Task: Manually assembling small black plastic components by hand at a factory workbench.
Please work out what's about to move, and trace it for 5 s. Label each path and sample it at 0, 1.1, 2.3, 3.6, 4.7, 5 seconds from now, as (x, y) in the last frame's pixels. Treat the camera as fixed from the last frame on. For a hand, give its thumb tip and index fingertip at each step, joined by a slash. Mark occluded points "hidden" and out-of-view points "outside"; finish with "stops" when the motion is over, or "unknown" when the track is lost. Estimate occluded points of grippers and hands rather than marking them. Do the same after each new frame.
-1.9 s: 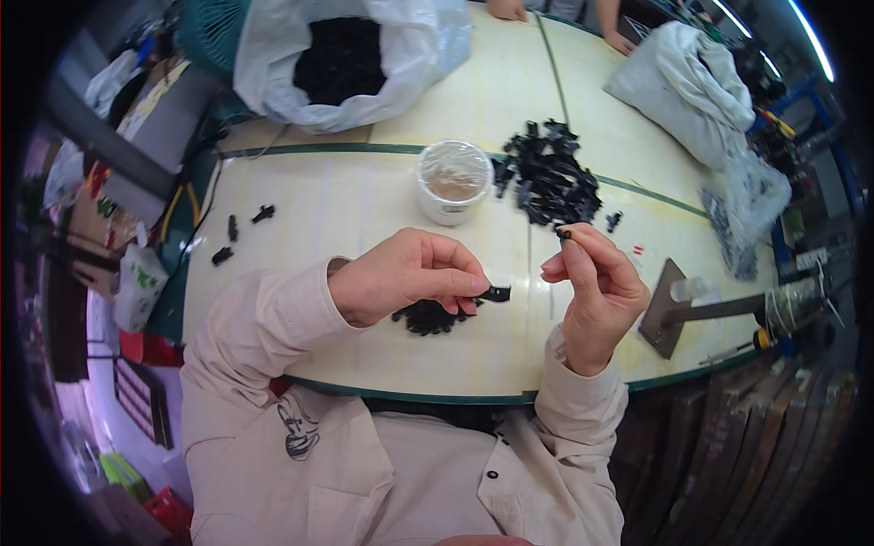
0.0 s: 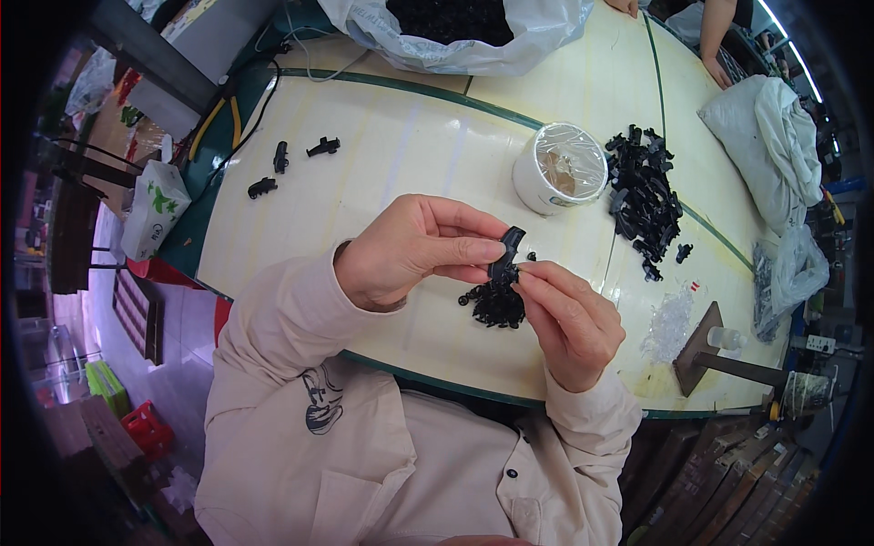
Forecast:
black plastic clip body: (507, 255) (471, 198) (269, 170) (272, 190) stops
small black plastic cap: (515, 273) (480, 215) hidden hidden hidden hidden
black plastic clip body: hidden hidden hidden (590, 239) (575, 286) (525, 291)
left hand: (492, 246)/(505, 235) (454, 196)/(460, 186) (265, 182)/(268, 182) (405, 218)/(405, 214) (493, 314)/(521, 227) (505, 342)/(536, 251)
right hand: (526, 293)/(529, 275) (559, 266)/(566, 254) (656, 247)/(643, 240) (608, 251)/(618, 230) (602, 279)/(595, 276) (547, 287)/(536, 286)

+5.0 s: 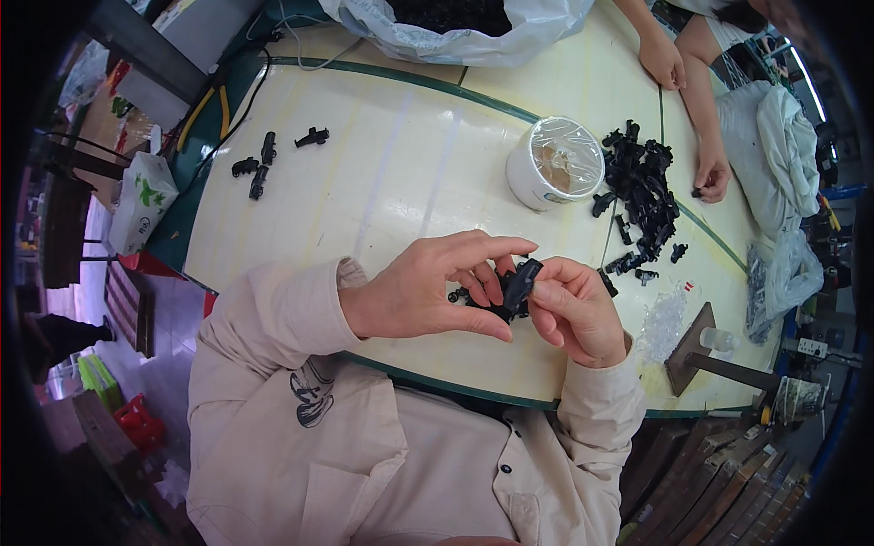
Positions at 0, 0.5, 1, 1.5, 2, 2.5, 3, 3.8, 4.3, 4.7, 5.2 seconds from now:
black plastic clip body: (518, 288) (489, 254) (476, 241) hidden hidden hidden hidden (586, 280) stops
left hand: (497, 341)/(531, 249) (481, 268)/(499, 246) (471, 242)/(467, 243) (453, 239)/(464, 213) (467, 214)/(480, 209) (454, 217)/(464, 214) (448, 214)/(456, 211) (445, 216)/(457, 207) (433, 217)/(443, 207) (438, 216)/(446, 205) (445, 207)/(453, 196)
right hand: (541, 286)/(530, 285) (541, 270)/(544, 265) (512, 291)/(515, 281) (571, 265)/(644, 228) (591, 292)/(598, 277) (586, 320)/(597, 311) (553, 345)/(570, 342) (514, 326)/(527, 310) (527, 332)/(540, 317) (542, 340)/(553, 331) (576, 330)/(579, 319)

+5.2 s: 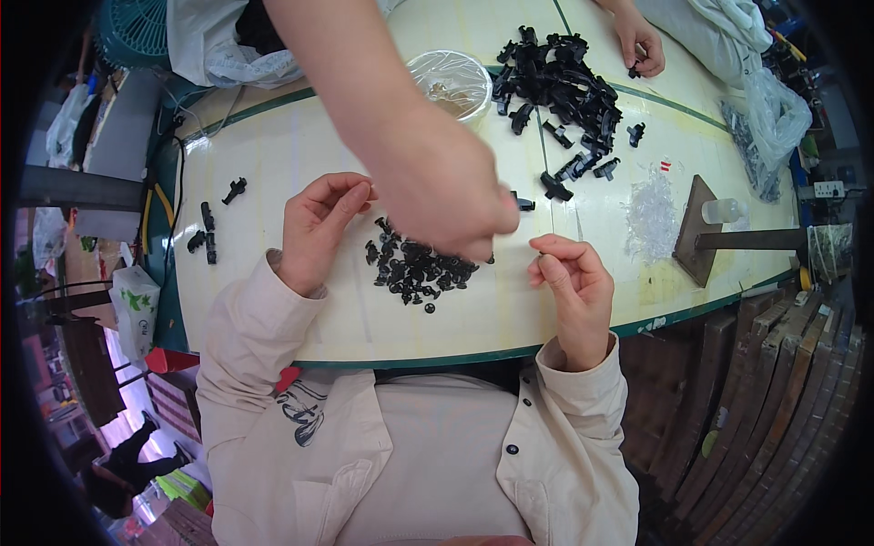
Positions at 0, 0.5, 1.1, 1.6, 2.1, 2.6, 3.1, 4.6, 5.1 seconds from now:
small black plastic cap: (538, 255) (529, 268) (503, 294) (459, 303) (470, 258) (480, 215) (489, 175) (414, 226) (411, 222)
left hand: (360, 195)/(367, 182) (353, 190)/(361, 179) (363, 264)/(362, 244) (438, 307)/(446, 292) (433, 273)/(431, 283) (427, 261)/(429, 272) (415, 238)/(426, 238) (390, 221)/(411, 215) (390, 212)/(413, 219)
right hand: (545, 258)/(545, 246) (530, 279)/(531, 266) (503, 303)/(509, 290) (468, 305)/(458, 299) (455, 313)/(440, 292) (450, 303)/(428, 284) (496, 184)/(495, 176) (436, 237)/(422, 220) (430, 237)/(410, 222)

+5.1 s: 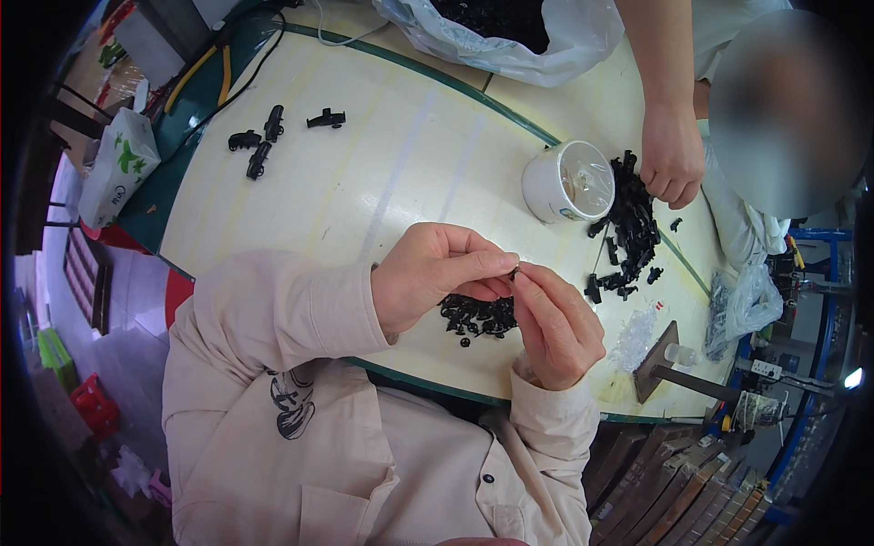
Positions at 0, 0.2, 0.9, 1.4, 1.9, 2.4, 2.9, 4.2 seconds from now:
small black plastic cap: (515, 272) (512, 269) (518, 281) (504, 283) (596, 251) (677, 219) (658, 316) (502, 314)
black plastic clip body: (593, 288) (593, 288) (593, 288) (593, 288) (593, 288) (593, 288) (574, 313) (486, 289)
left hand: (508, 256)/(510, 267) (505, 251)/(507, 265) (505, 268)/(513, 271) (496, 287)/(493, 266) (491, 256)/(496, 246) (545, 309)/(564, 278) (556, 315)/(565, 300) (472, 293)/(488, 264)
right hand: (519, 291)/(524, 275) (518, 287)/(522, 270) (520, 303)/(527, 284) (507, 313)/(517, 295) (589, 200)/(594, 192) (680, 235)/(690, 228) (653, 328)/(663, 319) (507, 331)/(515, 316)

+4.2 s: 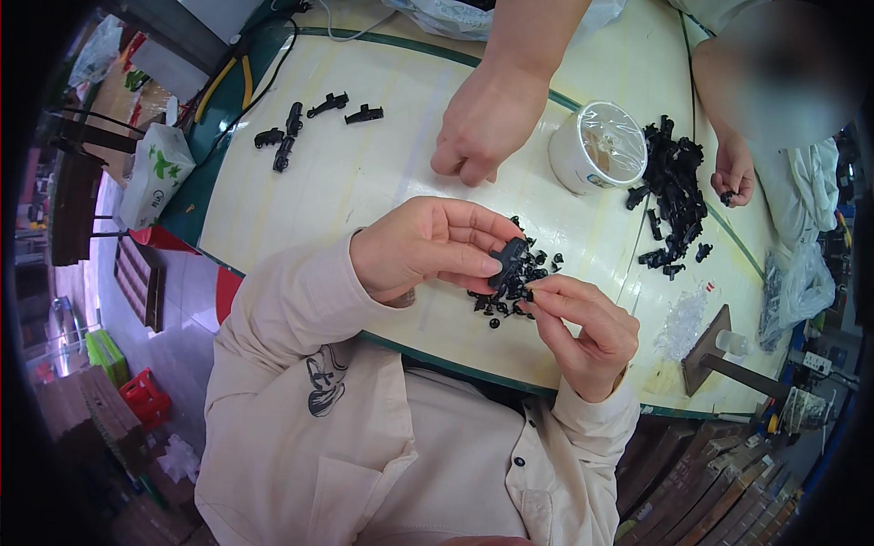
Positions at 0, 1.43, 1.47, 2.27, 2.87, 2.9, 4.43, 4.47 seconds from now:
small black plastic cap: (527, 291) (513, 274) (513, 274) (510, 275) hidden hidden hidden hidden
left hand: (492, 268)/(514, 238) (494, 265)/(511, 233) (493, 266)/(511, 233) (489, 266)/(511, 233) (478, 275)/(498, 239) (477, 276)/(498, 241) (450, 268)/(462, 260) (450, 269)/(462, 260)
right hand: (535, 310)/(540, 293) (520, 303)/(524, 281) (520, 303)/(524, 281) (518, 305)/(524, 283) (513, 316)/(512, 289) (513, 319)/(512, 291) (501, 318)/(505, 294) (502, 318)/(506, 293)

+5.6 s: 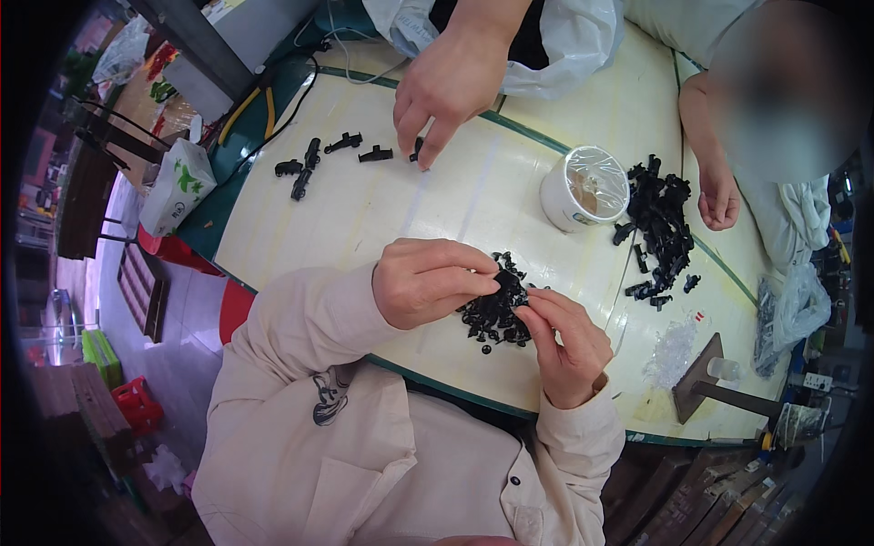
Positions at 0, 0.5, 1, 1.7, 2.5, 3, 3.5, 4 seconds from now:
black plastic clip body: (504, 285) (497, 278) (387, 195) stops
black plastic clip body: hidden hidden hidden (607, 293) (472, 286) (506, 315) (515, 293) (490, 289)
small black plastic cap: hidden hidden hidden hidden (550, 296) (567, 292) (531, 285) (524, 287)
left hand: (476, 289)/(488, 285) (477, 278)/(485, 275) (359, 197)/(373, 192) (501, 302)/(518, 275) (463, 281)/(487, 283) (496, 319)/(511, 321) (506, 295)/(530, 298) (497, 282)/(519, 284)
right hand: (522, 311)/(538, 298) (512, 310)/(527, 301) (565, 360)/(580, 349) (599, 322)/(605, 313) (551, 305)/(553, 288) (570, 292)/(565, 285) (536, 293)/(541, 282) (523, 300)/(531, 279)

